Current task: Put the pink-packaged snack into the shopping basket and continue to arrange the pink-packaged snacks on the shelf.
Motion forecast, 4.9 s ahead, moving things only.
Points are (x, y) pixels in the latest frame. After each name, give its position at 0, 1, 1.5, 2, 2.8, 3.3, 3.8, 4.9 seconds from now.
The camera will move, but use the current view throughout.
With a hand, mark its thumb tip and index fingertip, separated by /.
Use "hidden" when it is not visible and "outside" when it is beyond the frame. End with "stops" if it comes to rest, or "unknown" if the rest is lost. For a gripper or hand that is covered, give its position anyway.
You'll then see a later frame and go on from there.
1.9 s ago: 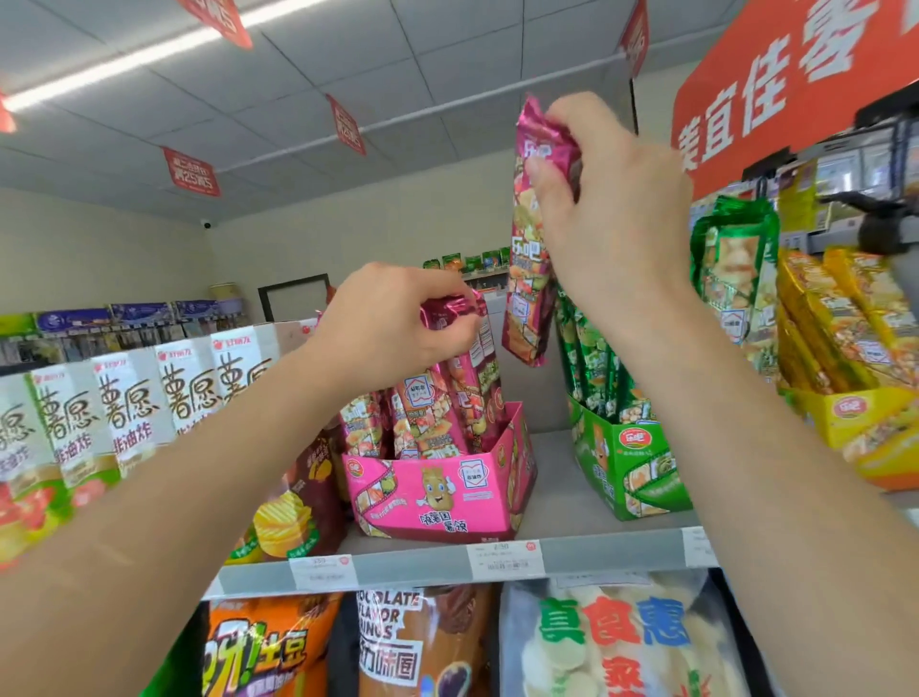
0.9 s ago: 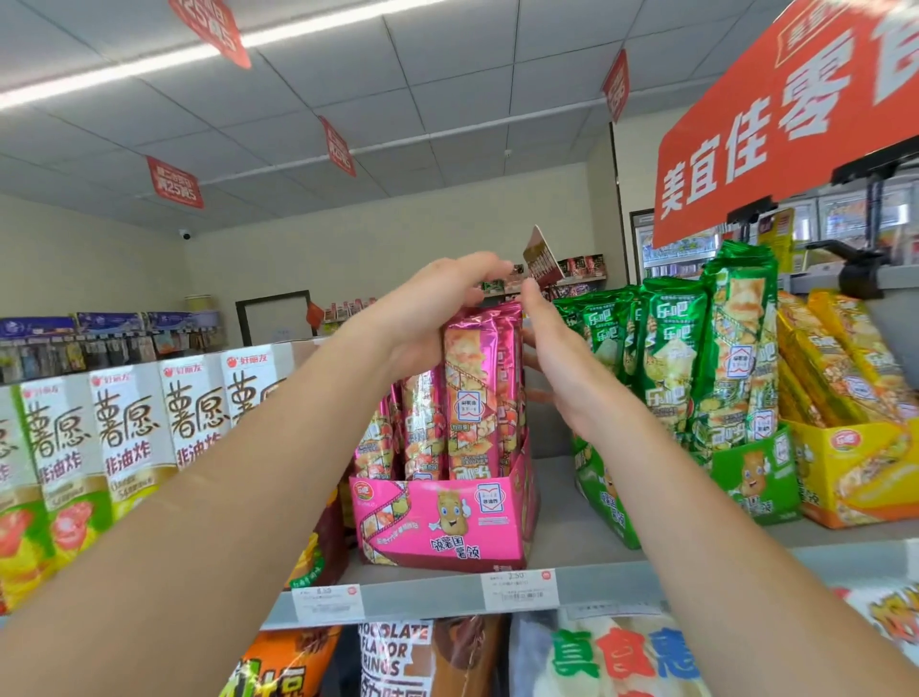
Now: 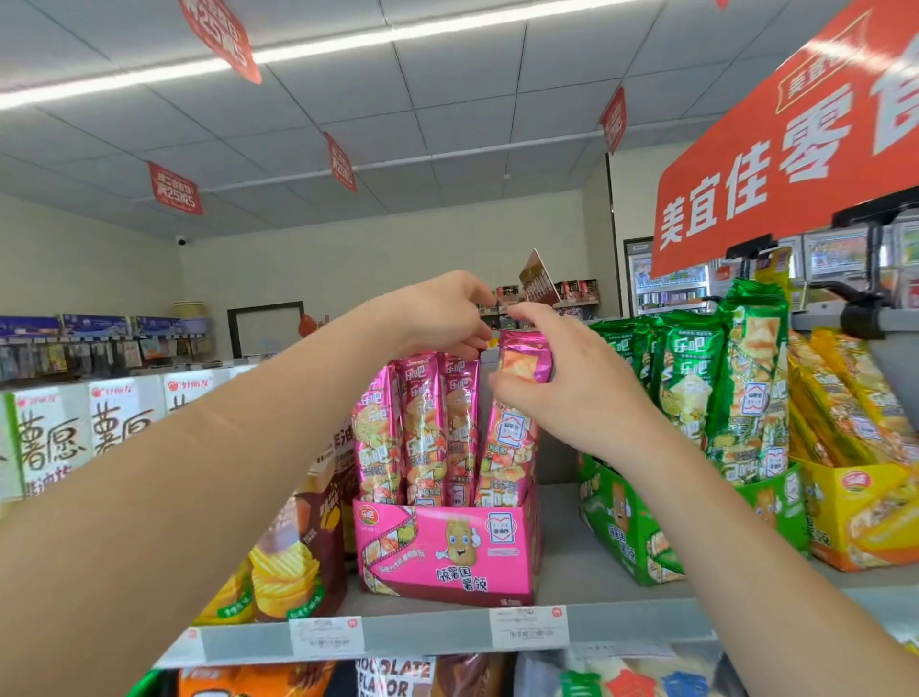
pink snack stick pack: hidden (456, 399) (339, 274) (424, 489) (493, 621) outside outside outside
left hand: (479, 325)/(493, 305) (479, 368)/(498, 334) (274, 211)/(235, 202) (263, 486)/(248, 482) (290, 626)/(340, 591) outside outside outside/(551, 648)
right hand: (485, 373)/(505, 305) (480, 372)/(483, 324) (466, 365)/(479, 299) (550, 424)/(556, 345) (628, 617)/(660, 564) (734, 643)/(740, 624) outside outside/(587, 633)

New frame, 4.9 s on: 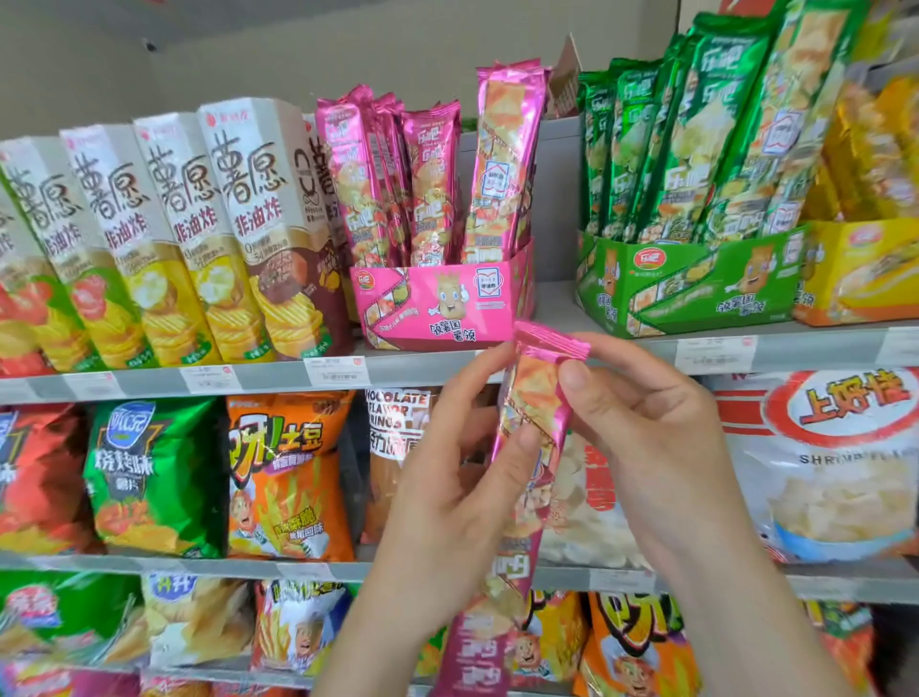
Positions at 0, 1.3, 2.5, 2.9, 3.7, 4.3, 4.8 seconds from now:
pink snack stick pack: (513, 510) (504, 341) outside outside (467, 97) (470, 159) (466, 193)
left hand: (536, 427)/(517, 341) (394, 400)/(382, 376) (442, 111)/(459, 89) (459, 152)/(444, 137) (456, 135)/(440, 141) (465, 137)/(476, 89) (478, 102)/(467, 114)
right hand: (569, 376)/(552, 338) (654, 254)/(604, 267) outside outside outside (461, 78)/(460, 45) (492, 95)/(461, 93)

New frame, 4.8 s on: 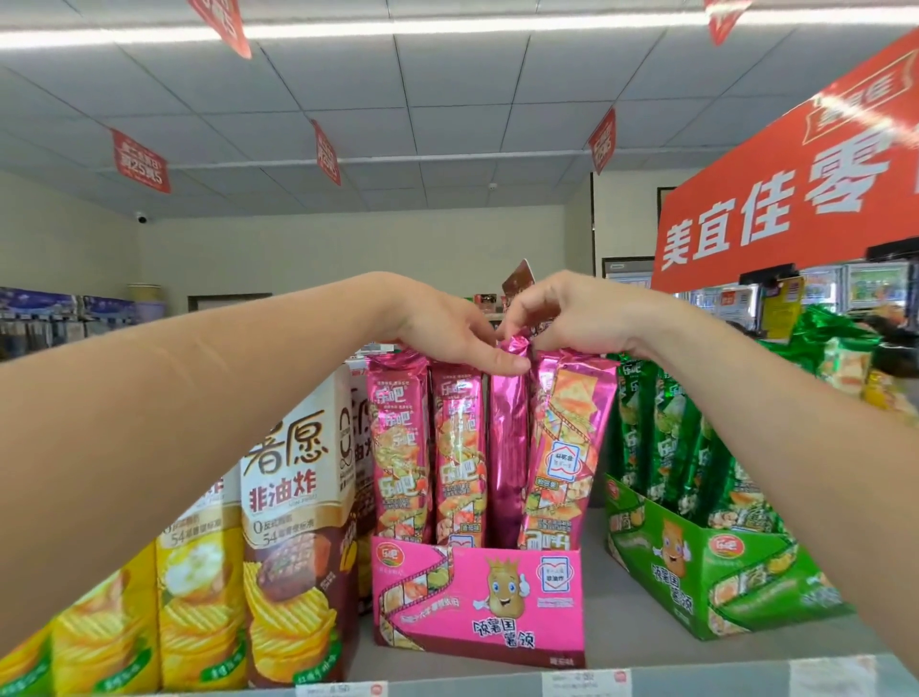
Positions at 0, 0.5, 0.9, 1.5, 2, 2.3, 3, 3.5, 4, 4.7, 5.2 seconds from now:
pink snack stick pack: hidden (504, 347) (490, 328) (468, 296) (440, 211) (563, 465) (546, 666) outside outside outside outside
left hand: (537, 373)/(500, 360) (513, 354)/(497, 300) (494, 376)/(476, 358) (457, 186)/(483, 189) (274, 131)/(271, 101) (357, 489)/(347, 471) outside/(458, 610) outside outside outside outside
right hand: (533, 354)/(509, 354) (521, 384)/(502, 310) (496, 334)/(518, 380) (495, 312)/(493, 366) (613, 211)/(614, 197) (811, 355)/(738, 355) (714, 621)/(653, 593) outside/(574, 647) outside/(570, 632) (590, 691)/(580, 681) outside/(625, 672)

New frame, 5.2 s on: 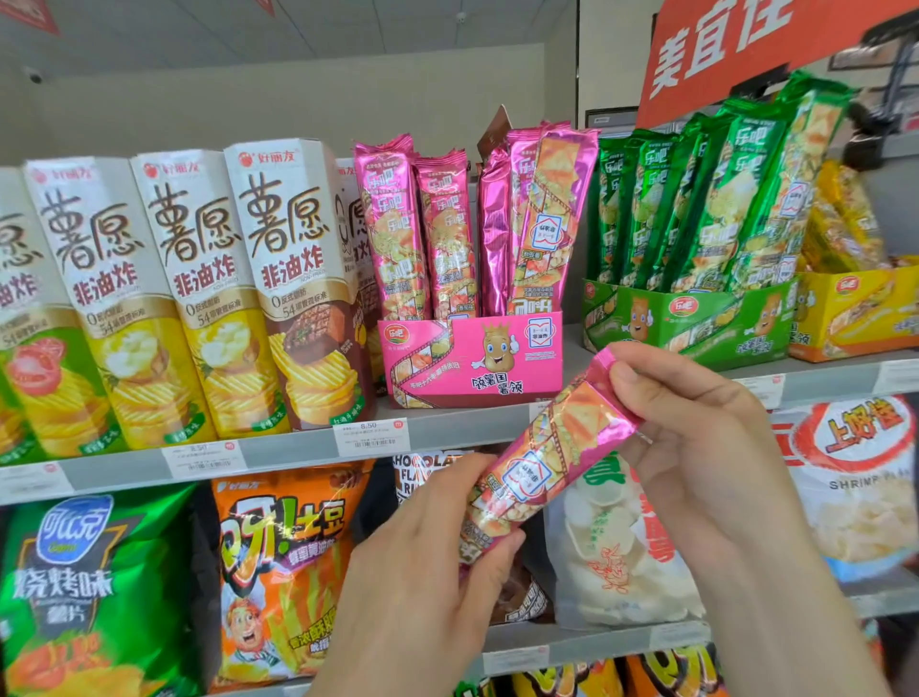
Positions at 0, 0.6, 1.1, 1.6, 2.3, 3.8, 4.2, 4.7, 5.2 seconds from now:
pink snack stick pack: (528, 477) (502, 507) (518, 403) (567, 408) (558, 295) (492, 226) (495, 240) (500, 185) (488, 260)
left hand: (521, 536)/(502, 446) (553, 430)/(519, 351) (417, 318)/(411, 318) (355, 359)/(417, 414) (507, 447)/(489, 345) (494, 192)/(471, 177) (472, 210)/(482, 186) (468, 195)/(482, 183) (478, 171)/(470, 179)
right hand: (613, 385)/(597, 359) (542, 407)/(499, 355) (615, 497)/(605, 421) (720, 347)/(659, 331) (617, 201)/(687, 121) (478, 145)/(483, 122) (479, 180)/(496, 179) (456, 80)/(498, 58) (481, 191)/(472, 175)

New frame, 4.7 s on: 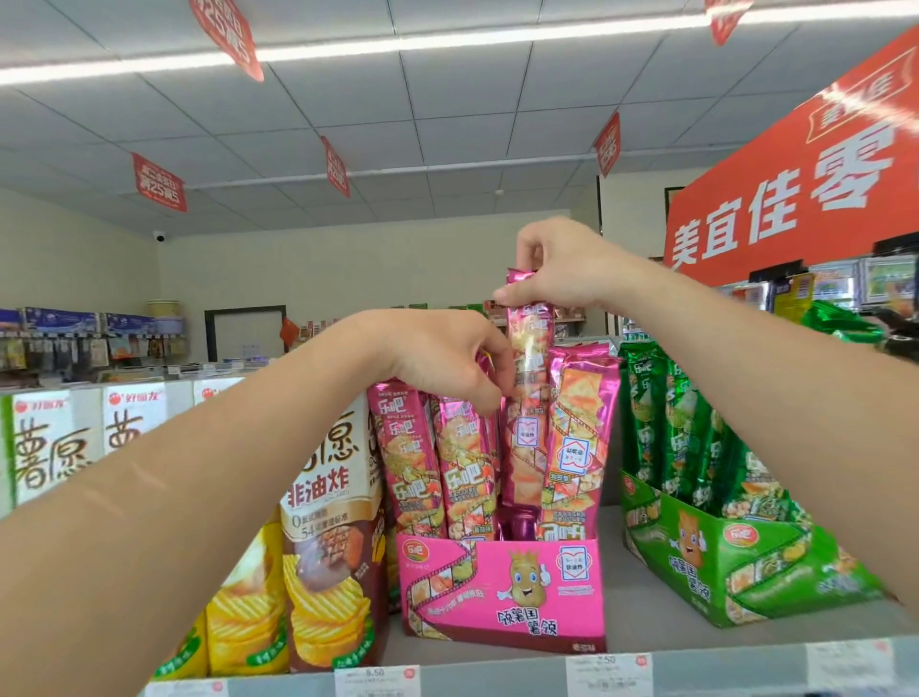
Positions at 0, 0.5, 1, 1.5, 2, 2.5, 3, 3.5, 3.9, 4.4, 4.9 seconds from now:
pink snack stick pack: (528, 388) (517, 458) (523, 461) hidden hidden hidden hidden hidden hidden hidden hidden
pink snack stick pack: hidden hidden (485, 344) (388, 236) (363, 265) (549, 511) (537, 654) (521, 666) (498, 676) (546, 696) (467, 690)
left hand: (496, 406)/(510, 394) (506, 380)/(499, 382) (498, 302)/(516, 299) (330, 109)/(299, 78) (133, 158)/(139, 193) (358, 441)/(358, 386) (417, 576)/(388, 514) (397, 616)/(379, 503) outside/(356, 574) outside (360, 551)/(353, 498)
right hand: (488, 299)/(525, 283) (510, 391)/(501, 376) (522, 387)/(516, 372) (500, 292)/(492, 312) (511, 349)/(501, 274) (744, 571)/(729, 543) outside/(760, 637) outside outside/(695, 636) outside/(723, 572) outside

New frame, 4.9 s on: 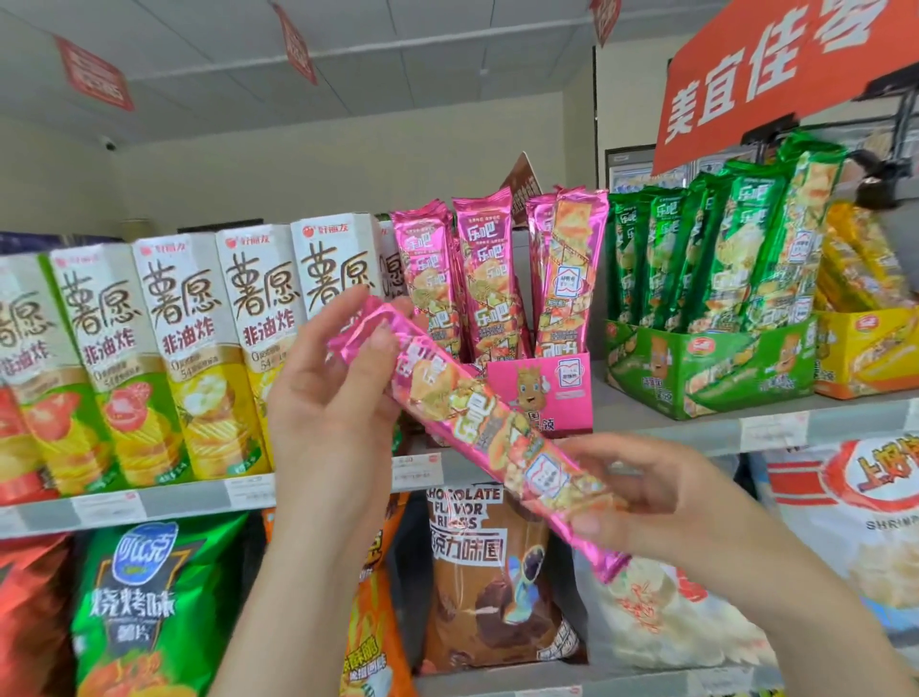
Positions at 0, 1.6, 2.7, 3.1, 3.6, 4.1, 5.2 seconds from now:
pink snack stick pack: (491, 285) (491, 285) (435, 93) (443, 155) (479, 264) (465, 301) (462, 310)
left hand: (390, 339)/(380, 298) (527, 240)/(482, 193) (366, 24)/outside (317, 82)/(295, 45) (472, 200)/(415, 166) (496, 324)/(475, 280) (474, 302)/(483, 296)

